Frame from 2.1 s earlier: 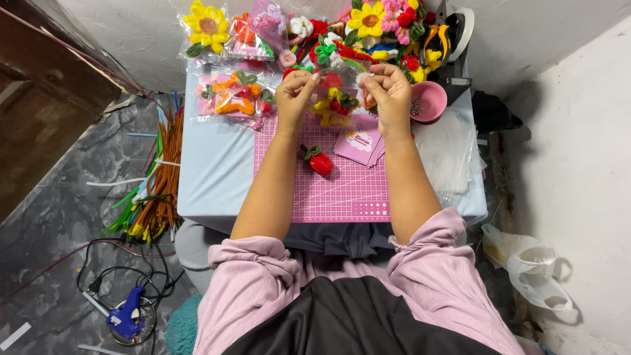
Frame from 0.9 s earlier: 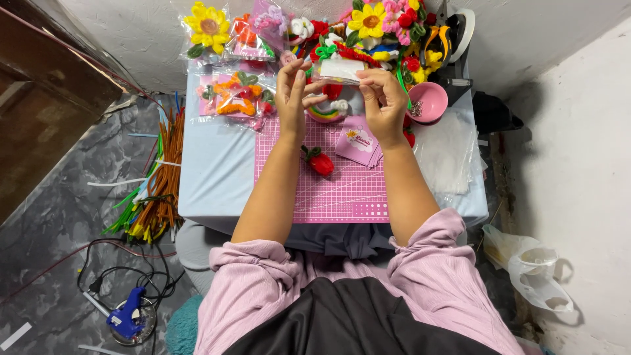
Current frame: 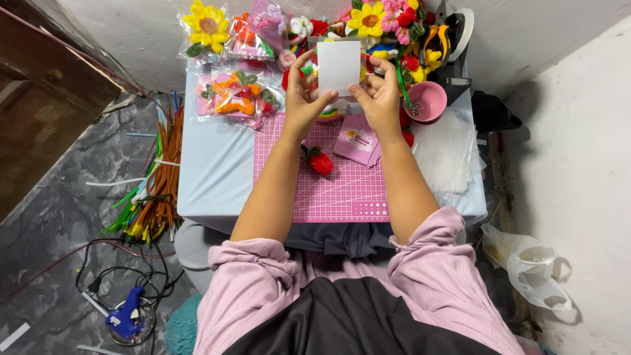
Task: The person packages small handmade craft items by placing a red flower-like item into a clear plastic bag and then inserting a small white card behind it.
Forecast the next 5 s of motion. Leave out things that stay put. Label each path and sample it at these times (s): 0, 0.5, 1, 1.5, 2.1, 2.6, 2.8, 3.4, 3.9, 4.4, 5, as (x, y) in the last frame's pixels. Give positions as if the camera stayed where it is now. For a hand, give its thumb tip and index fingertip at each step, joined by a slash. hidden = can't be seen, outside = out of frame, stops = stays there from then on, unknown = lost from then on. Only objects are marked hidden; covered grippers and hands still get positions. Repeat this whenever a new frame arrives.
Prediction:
clear bag with yellow star craft and card: (338, 68) (337, 69) (329, 68) (326, 65) (325, 66) (325, 67) (324, 66) (325, 65) (327, 65) (339, 69) (336, 67)
left hand: (338, 91)/(312, 53) (329, 86)/(312, 54) (321, 82)/(303, 56) (319, 80)/(298, 52) (318, 80)/(300, 53) (318, 80)/(299, 53) (317, 80)/(298, 53) (318, 80)/(299, 53) (321, 80)/(301, 54) (327, 84)/(313, 57) (326, 84)/(312, 55)
right hand: (350, 84)/(369, 61) (351, 84)/(368, 62) (415, 68)/(418, 61) (482, 70)/(477, 73) (469, 68)/(469, 68) (456, 89)/(456, 93) (458, 89)/(459, 98) (467, 86)/(471, 83) (348, 85)/(366, 59) (346, 87)/(361, 77) (342, 88)/(353, 82)

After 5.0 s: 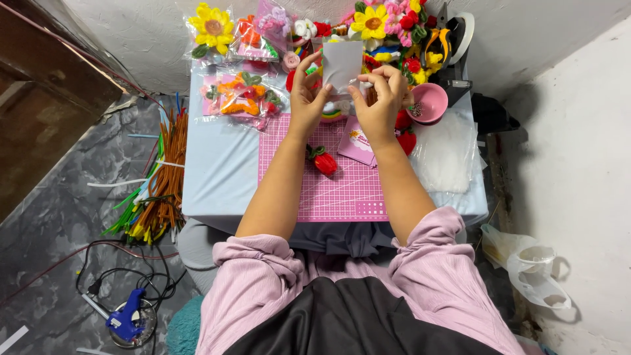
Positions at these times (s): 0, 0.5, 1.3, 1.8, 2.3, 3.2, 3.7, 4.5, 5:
clear bag with yellow star craft and card: (342, 67) (346, 72) (346, 77) (358, 69) (340, 63) (326, 58) (325, 56) (320, 60) (269, 54)
left hand: (332, 83)/(319, 55) (335, 87)/(333, 64) (332, 89)/(331, 64) (332, 90)/(331, 66) (327, 81)/(318, 70) (313, 75)/(295, 59) (312, 74)/(298, 60) (308, 77)/(293, 68) (257, 75)/(239, 63)
right hand: (347, 88)/(358, 82) (352, 83)/(358, 86) (385, 87)/(385, 63) (365, 83)/(369, 76) (356, 84)/(362, 78) (321, 136)/(329, 103) (317, 141)/(324, 106) (313, 155)/(308, 120) (318, 153)/(306, 122)

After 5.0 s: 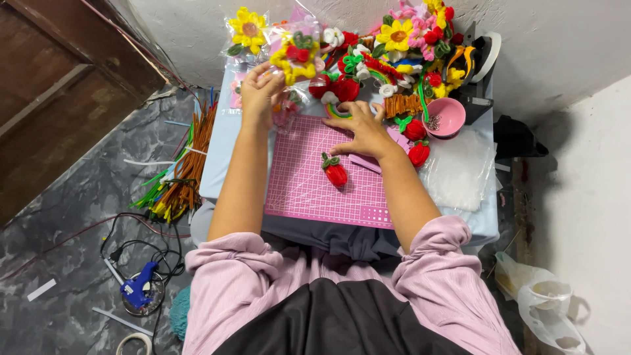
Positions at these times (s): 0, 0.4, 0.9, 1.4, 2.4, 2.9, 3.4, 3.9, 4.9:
clear bag with yellow star craft and card: (296, 57) (236, 32) (250, 21) (253, 21) (259, 23) stops
left hand: (282, 75)/(268, 64) (217, 49)/(205, 40) (236, 28)/(224, 18) (241, 27)/(230, 21) (203, 9)/outside (197, 74)/(182, 69) (233, 71)/(228, 64) (281, 71)/(284, 55) (300, 77)/(311, 78)
right hand: (330, 154)/(323, 123) (330, 153)/(323, 121) (331, 154)/(324, 123) (331, 154)/(324, 123) (332, 152)/(324, 121) (329, 153)/(327, 122) (330, 154)/(328, 120) (324, 153)/(332, 114) (352, 41)/(347, 22)

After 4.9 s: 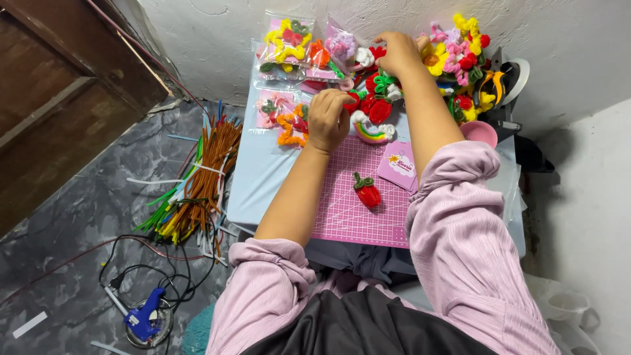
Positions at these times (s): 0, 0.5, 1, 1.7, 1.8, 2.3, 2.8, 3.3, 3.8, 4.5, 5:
red pipe-cleaner flower: (378, 53) (409, 51) (397, 102) (388, 114) (392, 117) (389, 118) (391, 122) (394, 125) (391, 128) (389, 121) (392, 121)
left hand: (341, 101)/(353, 102) (348, 104)/(360, 99) (377, 84)/(383, 88) (392, 127)/(384, 112) (391, 126)/(383, 111) (388, 127)/(385, 114) (389, 129)/(387, 120) (388, 128)/(386, 121) stops
right hand: (377, 62)/(373, 43) (407, 65)/(415, 49) (399, 110)/(414, 89) (392, 122)/(397, 117) (406, 117)/(408, 117) (411, 117)/(417, 103) (416, 117)/(428, 104) (396, 131)/(430, 90) (388, 130)/(412, 99) (394, 121)/(396, 112) (403, 117)/(404, 113)

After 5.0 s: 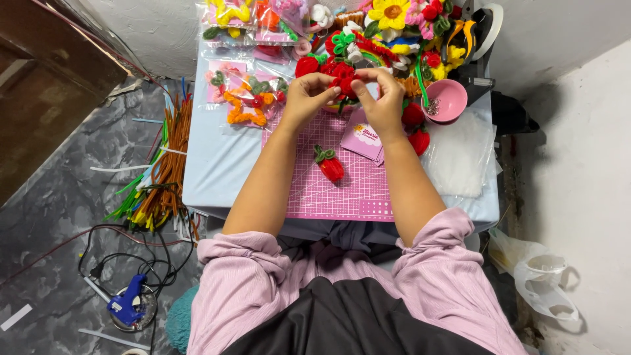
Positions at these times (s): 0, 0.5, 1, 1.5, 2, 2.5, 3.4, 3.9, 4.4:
right hand: (352, 79)/(356, 74) (359, 81)/(369, 62) (349, 96)/(354, 61) (365, 103)/(357, 53) (342, 88)/(344, 90) (347, 86)/(351, 71) (354, 89)/(364, 58) (348, 81)/(354, 75) (344, 80)/(353, 69)

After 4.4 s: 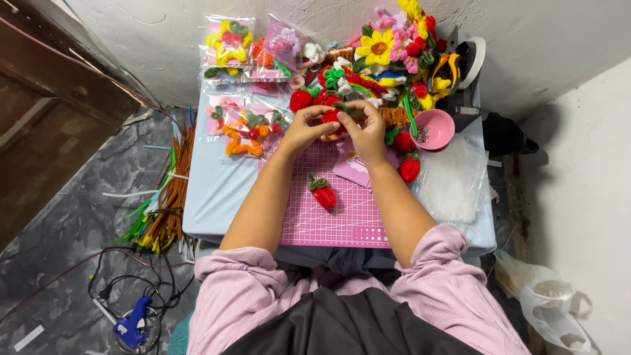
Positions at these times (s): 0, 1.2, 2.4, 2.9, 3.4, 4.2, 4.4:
red pipe-cleaner flower: (333, 116) (337, 102) (332, 109) stops
left hand: (340, 126)/(339, 112) (314, 102)/(315, 97) (329, 110)/(326, 98) (326, 110)/(323, 104) (333, 119)/(326, 104) stops
right hand: (334, 114)/(343, 104) (350, 104)/(350, 106) (340, 110)/(337, 113) (340, 113)/(342, 110) (356, 108)/(346, 113) (331, 128)/(358, 80) (333, 122)/(351, 90)

